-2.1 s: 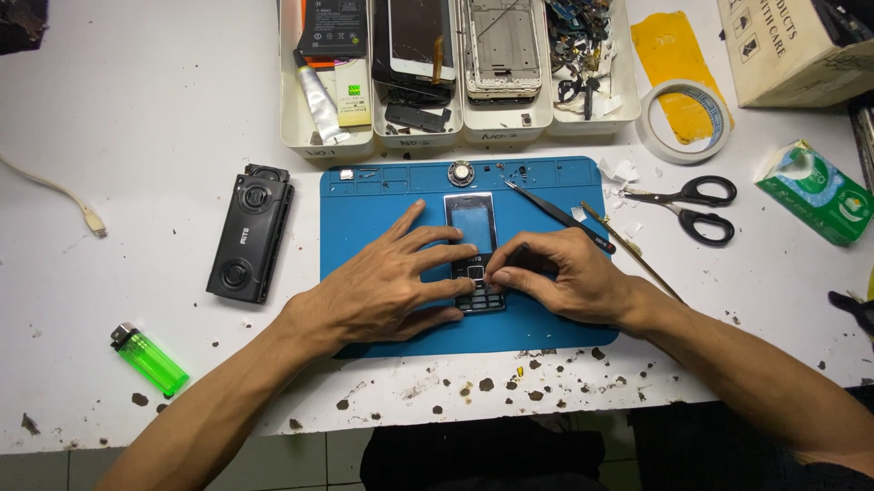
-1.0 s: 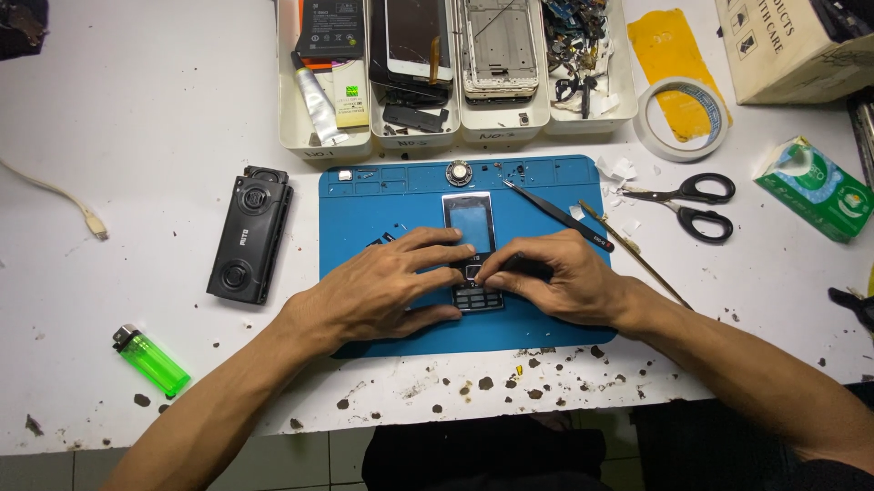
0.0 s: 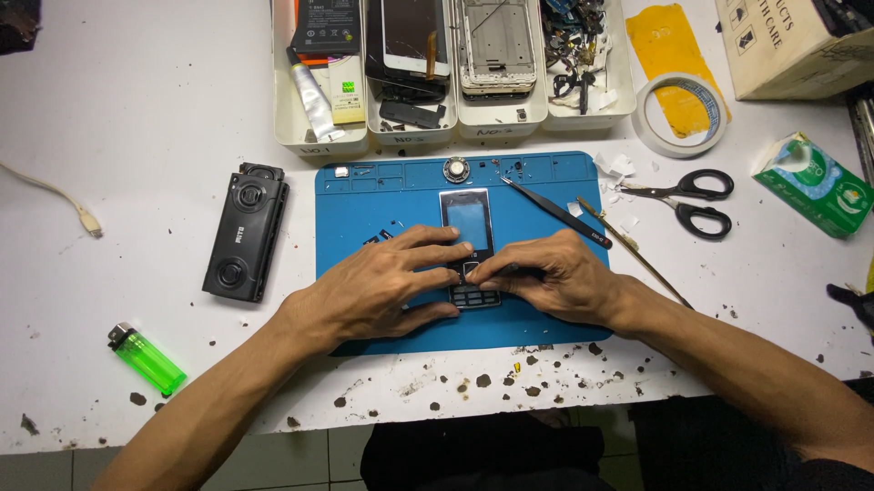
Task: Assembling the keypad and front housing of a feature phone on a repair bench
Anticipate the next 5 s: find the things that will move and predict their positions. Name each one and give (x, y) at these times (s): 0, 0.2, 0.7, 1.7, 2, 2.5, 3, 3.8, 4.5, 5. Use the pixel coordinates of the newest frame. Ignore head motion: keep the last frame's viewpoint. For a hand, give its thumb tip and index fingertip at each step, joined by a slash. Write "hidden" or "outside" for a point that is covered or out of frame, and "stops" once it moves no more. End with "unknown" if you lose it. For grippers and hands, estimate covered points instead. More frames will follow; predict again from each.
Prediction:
small black screwdriver: hidden hidden (527, 258) (533, 231) (553, 217) (580, 198) (560, 224) (528, 244) stops
left hand: (456, 309)/(457, 286) (454, 307)/(457, 285) (456, 307)/(470, 286) (455, 306)/(459, 282) (457, 308)/(481, 284) (457, 309)/(467, 284) (444, 265)/(411, 272) (421, 288)/(457, 276) (428, 291)/(453, 286) (446, 296)/(445, 283)
right hand: (486, 277)/(474, 280) (488, 267)/(474, 267) (488, 266)/(477, 267) (518, 232)/(502, 233) (537, 218)/(518, 223) (565, 191)/(545, 192) (547, 214)/(537, 170) (498, 289)/(493, 279) (494, 310)/(484, 283) (490, 319)/(482, 287)

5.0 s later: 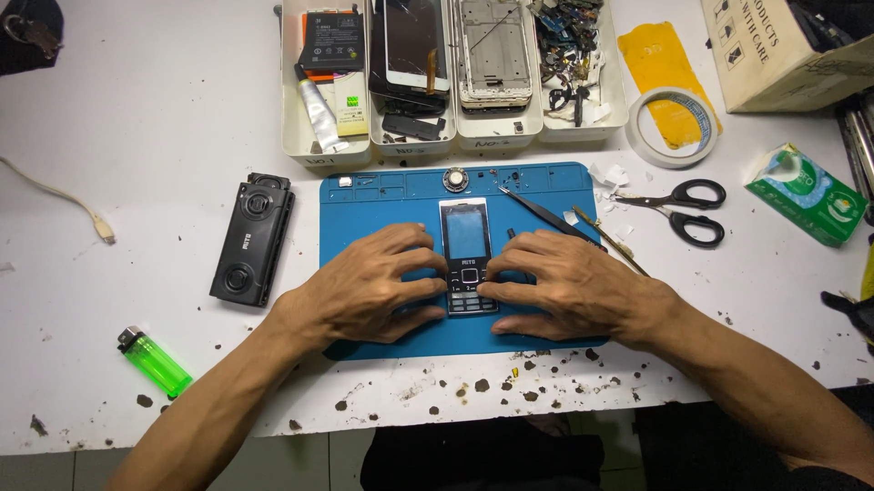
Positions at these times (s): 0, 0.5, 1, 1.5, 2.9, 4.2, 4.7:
left hand: (445, 302)/(444, 290) (454, 303)/(444, 294) (450, 310)/(457, 296) (449, 309)/(454, 297) (367, 249)/(368, 241) (368, 249)/(366, 247) (413, 253)/(411, 257)
right hand: (487, 324)/(480, 293) (477, 338)/(470, 291) (482, 342)/(469, 292) (484, 339)/(476, 294) (574, 158)/(577, 150) (569, 167)/(567, 153) (517, 237)/(509, 223)

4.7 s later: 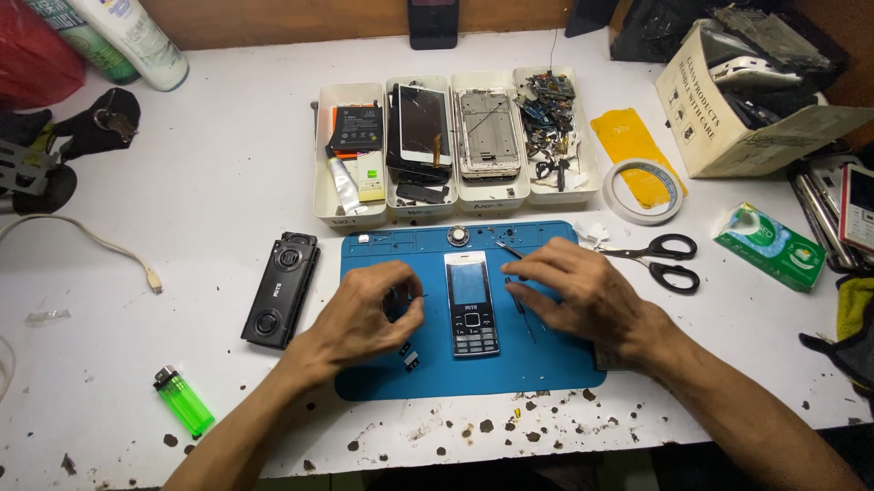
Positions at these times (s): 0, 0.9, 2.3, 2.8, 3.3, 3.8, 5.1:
small black keypad key: hidden hidden (491, 304) (493, 286) stops
left hand: (420, 299)/(418, 303) (464, 328)/(468, 317) (443, 294)/(451, 294) (430, 290)/(440, 272) (434, 289)/(447, 280) (433, 287)/(442, 280) (437, 299)/(442, 276)
right hand: (510, 284)/(502, 272) (481, 322)/(469, 325) (492, 307)/(489, 303) (501, 286)/(501, 284) (501, 280)/(502, 276) (510, 279)/(506, 271) (487, 368)/(477, 238)

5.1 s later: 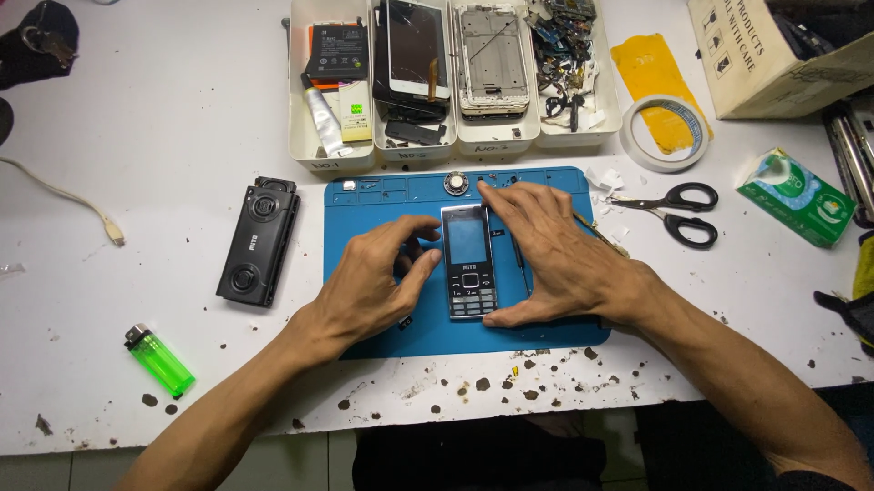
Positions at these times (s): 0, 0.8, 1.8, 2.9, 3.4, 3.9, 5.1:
black phone front housing with keypad: (470, 262) (472, 254) (472, 245) (463, 238) (465, 239) (464, 239) (467, 251)
left hand: (433, 252)/(439, 226) (436, 259)/(443, 217) (438, 293)/(451, 206) (436, 265)/(442, 199) (438, 260)/(448, 229) (441, 261)/(451, 228) (453, 276)/(458, 255)
right hand: (487, 326)/(479, 184) (489, 324)/(488, 178) (486, 317)/(514, 169) (494, 257)/(474, 229) (499, 255)/(482, 236) (497, 254)/(480, 235) (479, 278)/(476, 250)

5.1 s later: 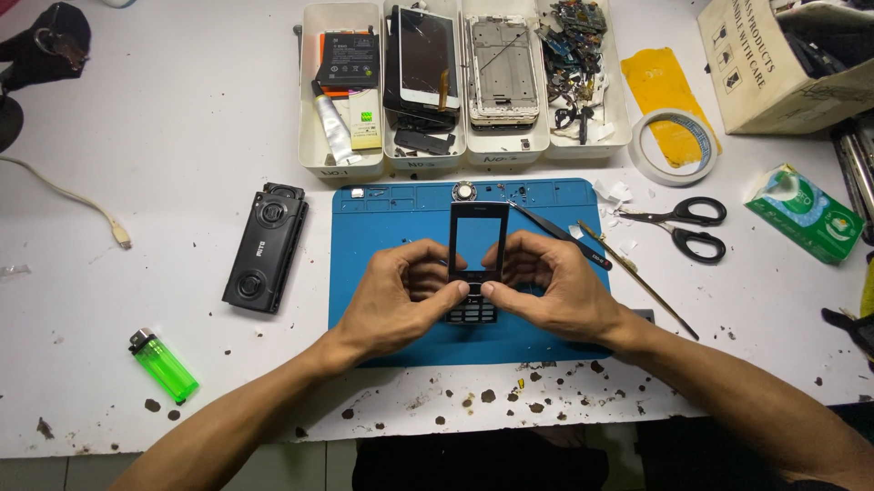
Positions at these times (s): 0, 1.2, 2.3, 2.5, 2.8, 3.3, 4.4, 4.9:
black phone front housing with keypad: (475, 263) (447, 244) (444, 240) (445, 239) (441, 233) (438, 234) (437, 230) (442, 225)
left hand: (461, 288)/(466, 267) (445, 272)/(439, 247) (442, 270)/(437, 246) (442, 266)/(437, 245) (435, 265)/(430, 239) (429, 273)/(429, 235) (433, 276)/(432, 231) (442, 270)/(438, 224)
right hand: (487, 290)/(484, 262) (519, 235)/(511, 225) (512, 243)/(505, 240) (511, 245)/(507, 239) (512, 247)/(509, 242) (514, 237)/(502, 235) (518, 254)/(503, 244) (509, 252)/(498, 245)

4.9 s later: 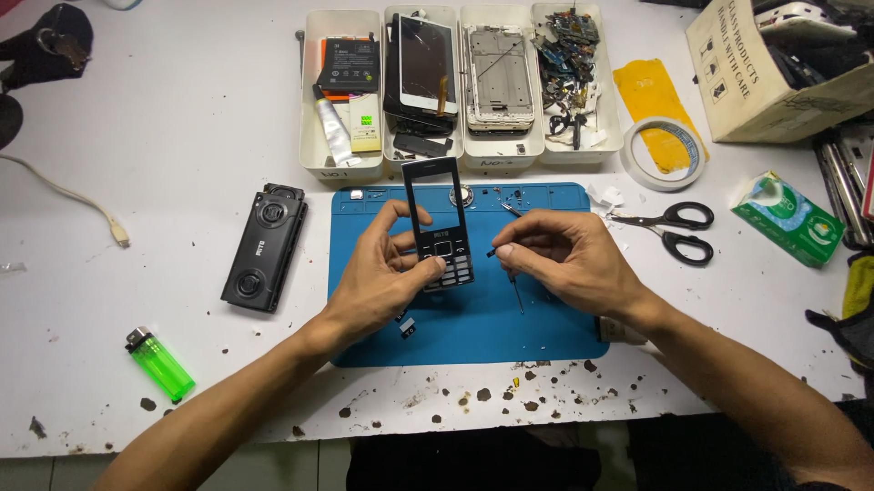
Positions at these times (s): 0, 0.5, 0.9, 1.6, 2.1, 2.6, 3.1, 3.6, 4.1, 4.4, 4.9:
black phone front housing with keypad: (438, 225) (443, 226) (442, 228) (441, 230) (438, 231) (439, 236) (446, 235) (455, 237) stops
small black keypad key: (492, 252) (474, 261) (468, 263) (468, 263) (465, 267) (467, 272) (473, 272) hidden hidden hidden (477, 269)
left hand: (439, 269)/(435, 224) (445, 268)/(437, 228) (443, 270)/(435, 232) (450, 273)/(436, 233) (455, 273)/(432, 233) (453, 279)/(432, 238) (459, 277)/(442, 233) (456, 279)/(457, 220) (440, 281)/(455, 215) (451, 284)/(455, 224) (447, 264)/(453, 212)
right hand: (504, 251)/(493, 245) (483, 262)/(481, 247) (478, 261)/(483, 250) (481, 266)/(486, 244) (473, 269)/(480, 232) (478, 276)/(474, 244) (484, 264)/(479, 244) (479, 277)/(475, 258) (481, 274)/(475, 258) (476, 278)/(476, 259) (489, 252)/(475, 249)

